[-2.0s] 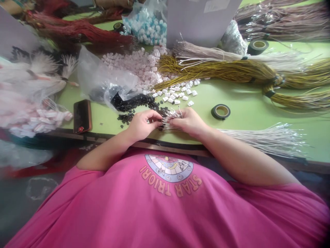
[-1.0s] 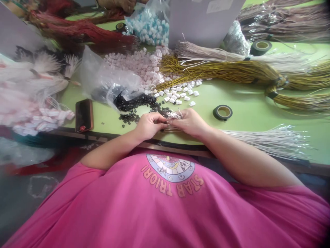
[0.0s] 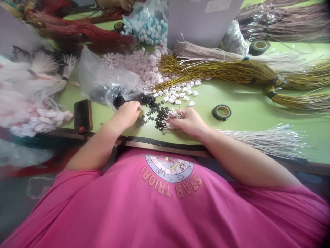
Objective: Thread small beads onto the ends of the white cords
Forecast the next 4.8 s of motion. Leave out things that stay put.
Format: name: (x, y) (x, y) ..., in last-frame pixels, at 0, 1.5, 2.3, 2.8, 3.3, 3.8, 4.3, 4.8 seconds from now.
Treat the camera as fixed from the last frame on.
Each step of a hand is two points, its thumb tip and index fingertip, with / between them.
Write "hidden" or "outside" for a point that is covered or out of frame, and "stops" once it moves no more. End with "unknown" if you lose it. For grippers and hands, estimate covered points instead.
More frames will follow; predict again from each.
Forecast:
left hand: (139, 110)/(140, 111) (167, 124)/(168, 123) (140, 111)/(142, 110) (164, 121)/(166, 119) (167, 124)/(166, 119) (167, 122)/(167, 119) (167, 123)/(168, 122) (169, 125)/(169, 121)

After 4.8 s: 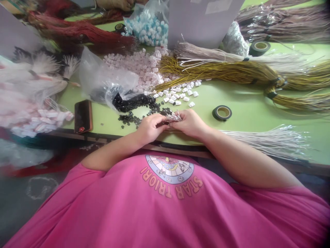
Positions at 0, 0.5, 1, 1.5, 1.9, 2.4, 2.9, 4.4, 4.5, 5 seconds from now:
left hand: (169, 126)/(169, 122) (167, 124)/(169, 123) (167, 126)/(167, 125) (163, 117)/(164, 117) (166, 119)/(165, 117) (167, 124)/(167, 119) (167, 125)/(167, 122) (154, 119)/(158, 120) (160, 118)/(163, 118) (165, 123)/(164, 118)

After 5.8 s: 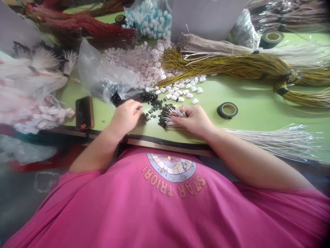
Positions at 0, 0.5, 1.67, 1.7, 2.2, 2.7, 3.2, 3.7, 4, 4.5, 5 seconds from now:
left hand: (142, 111)/(144, 109) (136, 107)/(138, 107) (171, 120)/(169, 115) (171, 119)/(169, 115) (171, 119)/(170, 116) (160, 120)/(162, 117) (142, 105)/(143, 106) (165, 113)/(165, 113) (167, 119)/(166, 113) (169, 120)/(168, 115) (159, 121)/(161, 117)

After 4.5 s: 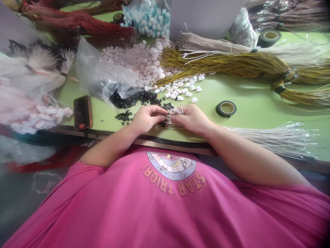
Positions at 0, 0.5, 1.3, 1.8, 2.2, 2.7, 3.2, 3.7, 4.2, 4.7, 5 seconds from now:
left hand: (167, 118)/(167, 114) (157, 119)/(160, 116) (160, 118)/(161, 116) (168, 118)/(167, 113) (169, 117)/(166, 114) (170, 120)/(168, 116) (171, 122)/(171, 118) (162, 130)/(165, 127) (144, 112)/(145, 113) (144, 110)/(147, 106) (147, 109)/(148, 109)

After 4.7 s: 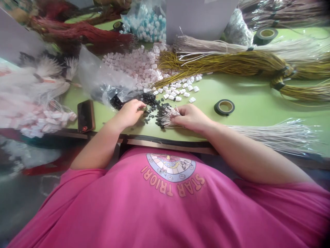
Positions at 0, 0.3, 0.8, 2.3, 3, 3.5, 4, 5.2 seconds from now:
left hand: (144, 111)/(147, 108) (146, 111)/(147, 111) (169, 120)/(167, 116) (171, 123)/(171, 121) (170, 122)/(169, 120) (166, 122)/(165, 123) (161, 125)/(163, 121) (166, 117)/(164, 112)

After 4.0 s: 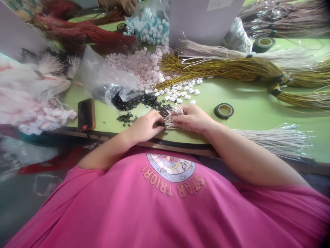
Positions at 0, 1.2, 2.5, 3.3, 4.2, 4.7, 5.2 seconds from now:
left hand: (162, 126)/(164, 122) (167, 118)/(165, 114) (154, 116)/(154, 114) (166, 116)/(167, 116) (167, 120)/(169, 116) (168, 121)/(171, 119) (146, 106)/(146, 103)

